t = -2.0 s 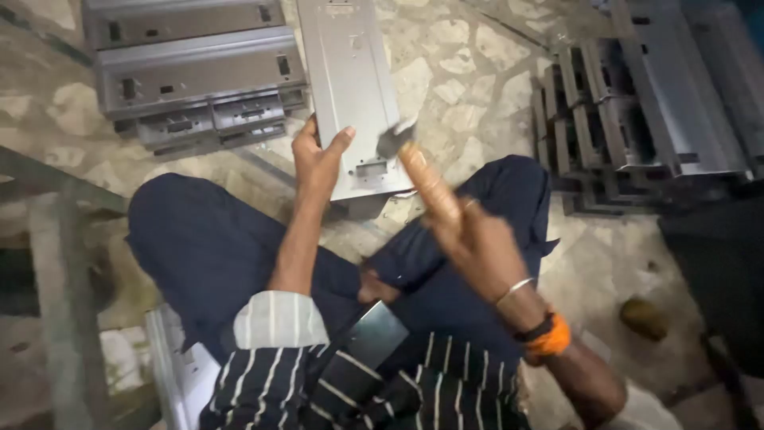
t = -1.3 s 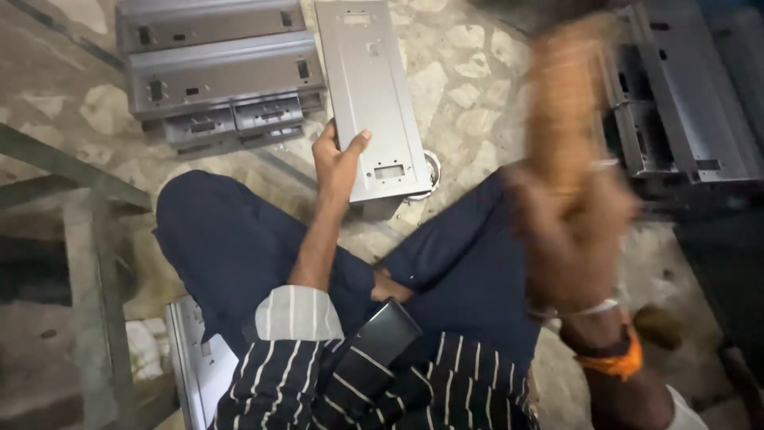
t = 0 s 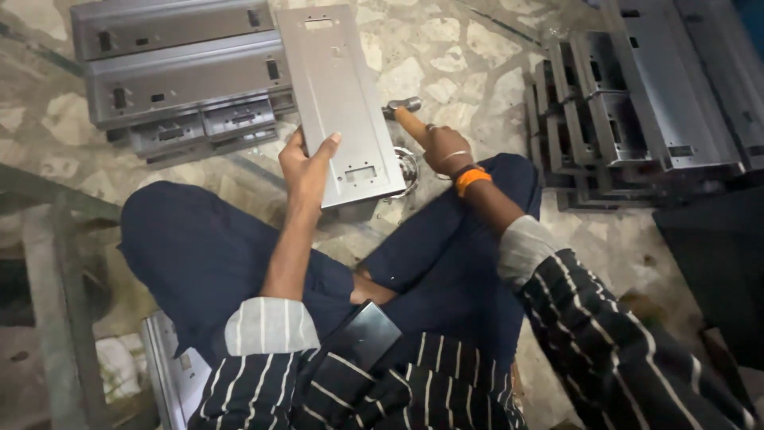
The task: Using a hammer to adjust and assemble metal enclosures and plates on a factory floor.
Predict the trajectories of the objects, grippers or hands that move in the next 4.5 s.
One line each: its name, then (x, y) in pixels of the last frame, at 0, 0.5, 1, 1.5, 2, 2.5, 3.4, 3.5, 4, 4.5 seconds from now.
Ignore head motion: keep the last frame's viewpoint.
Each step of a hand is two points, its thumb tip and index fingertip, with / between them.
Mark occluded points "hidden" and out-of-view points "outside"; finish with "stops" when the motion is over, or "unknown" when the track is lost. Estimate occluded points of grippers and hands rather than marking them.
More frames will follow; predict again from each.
wooden-handled ball-peen hammer: (427, 137) (438, 150) stops
grey sheet-metal enclosure tray with cutouts: (338, 105) (343, 92) (272, 106) (271, 110) (272, 115) stops
left hand: (335, 138)/(325, 128) (331, 129)/(333, 129) (287, 150)/(323, 137) (284, 151)/(321, 142) stops
right hand: (428, 154)/(428, 141) (378, 132)/(382, 117) (402, 133)/(402, 128) (399, 178)/(395, 161) (389, 190)/(387, 157) (389, 182)/(391, 169) (391, 162)/(397, 162) (387, 160)/(396, 162) (394, 160)/(398, 152) (354, 193)/(355, 184)

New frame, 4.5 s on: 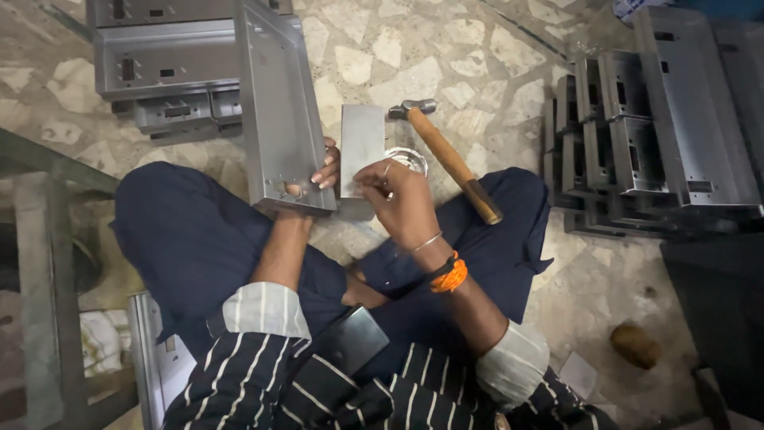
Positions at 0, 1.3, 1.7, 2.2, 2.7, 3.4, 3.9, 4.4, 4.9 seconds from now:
grey sheet-metal enclosure tray with cutouts: (284, 107) (285, 108) (286, 106) (285, 100) (342, 102) (359, 109) stops
left hand: (293, 144)/(329, 143) (295, 145)/(329, 143) (297, 143)/(330, 141) (278, 140)/(325, 136) (328, 128)/(329, 118) (344, 134)/(337, 116) stops
right hand: (358, 193)/(360, 185) (381, 187)/(395, 153) (378, 189)/(381, 152) (393, 184)/(399, 176) (384, 215)/(387, 201) (394, 205)/(396, 190) (397, 206)/(396, 192) (397, 202)/(394, 190) (400, 200)/(399, 189)

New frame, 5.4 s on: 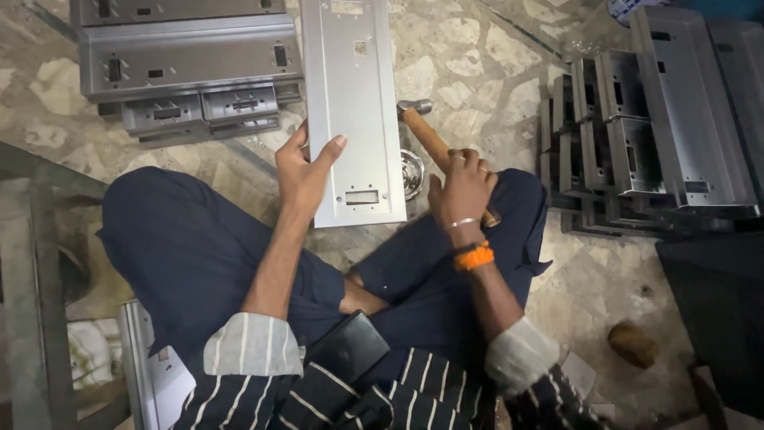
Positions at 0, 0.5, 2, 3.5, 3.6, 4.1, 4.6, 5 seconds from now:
wooden-handled ball-peen hammer: (443, 159) (443, 158) (426, 226) (557, 137) (688, 161) (594, 132) (471, 170) (415, 206)
right hand: (435, 174)/(451, 150) (443, 162)/(448, 145) (409, 248)/(428, 222) (507, 185)/(522, 171) (553, 189)/(552, 190) (487, 181)/(504, 177) (438, 200)/(464, 200) (406, 228)/(434, 225)

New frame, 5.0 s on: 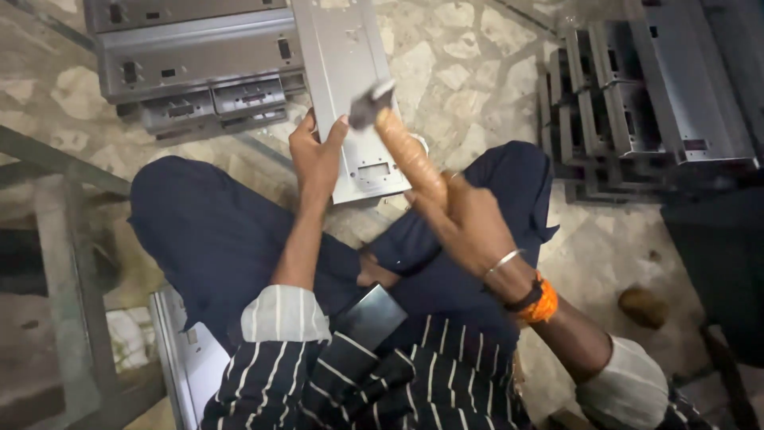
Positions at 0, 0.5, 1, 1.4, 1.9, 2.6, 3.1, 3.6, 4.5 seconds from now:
wooden-handled ball-peen hammer: (420, 176) (439, 168) (450, 125) (463, 133) stops
grey sheet-metal enclosure tray with cutouts: (349, 93) (349, 98) (353, 96) (359, 100) (354, 18) (411, 78) (334, 91) (277, 139) (289, 134)
left hand: (344, 121)/(337, 109) (343, 122)/(333, 110) (343, 120)/(334, 107) (348, 123)/(340, 114) (329, 104)/(406, 84) (416, 144)/(392, 97) (307, 109)/(336, 99) (298, 129)/(326, 109) (290, 130)/(340, 119)
right hand: (413, 199)/(439, 196) (430, 181)/(450, 180) (443, 130)/(447, 112) (390, 99)/(382, 108) (445, 56)/outside (438, 166)/(391, 169) (425, 148)/(406, 124) (413, 159)/(413, 143) (401, 176)/(397, 151)

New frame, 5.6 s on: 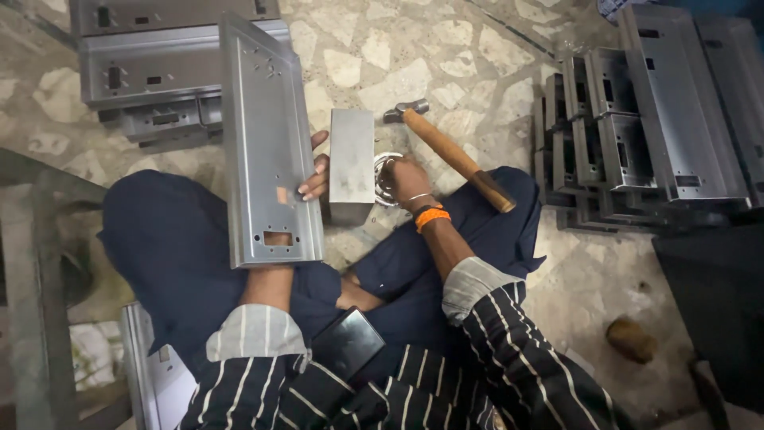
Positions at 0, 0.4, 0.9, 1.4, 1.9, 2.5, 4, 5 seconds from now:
grey sheet-metal enclosure tray with cutouts: (271, 143) (270, 144) (274, 140) (270, 141) (270, 139) (271, 139) (270, 128) (344, 99)
left hand: (270, 141)/(324, 136) (269, 141)/(322, 136) (280, 144)/(323, 137) (277, 147)/(321, 138) (277, 146)/(322, 136) (276, 147)/(323, 136) (274, 150)/(305, 131) (335, 94)/(325, 79)
right hand: (385, 178)/(388, 175) (389, 162)/(392, 161) (347, 182)/(346, 175) (355, 188)/(350, 182) (341, 192)/(336, 185) (365, 194)/(356, 187) (365, 204)/(372, 164) (384, 196)/(383, 186)

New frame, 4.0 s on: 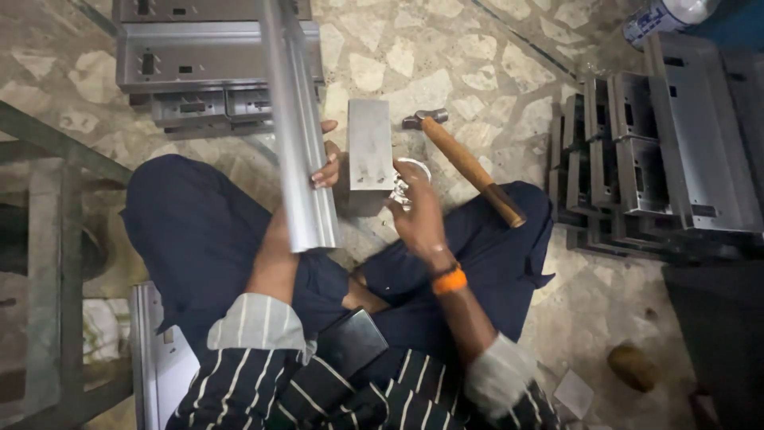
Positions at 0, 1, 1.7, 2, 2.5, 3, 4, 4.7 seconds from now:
wooden-handled ball-peen hammer: (468, 165) (468, 165) (468, 165) (468, 165) (468, 165) (482, 135) (431, 230) (464, 200)
grey sheet-metal enclosure tray with cutouts: (298, 119) (373, 95) stops
left hand: (300, 142)/(332, 125) (365, 91)/(356, 75) (369, 96)/(356, 77) (370, 96)/(358, 76) (371, 98)/(362, 82) (369, 102)/(358, 85) stops
right hand: (386, 201)/(396, 161) (406, 194)/(404, 184) (410, 193)/(407, 184) (411, 194)/(407, 189) (442, 158)/(449, 153) (468, 143)/(484, 119) (427, 255)/(445, 241) (446, 230)/(459, 218)

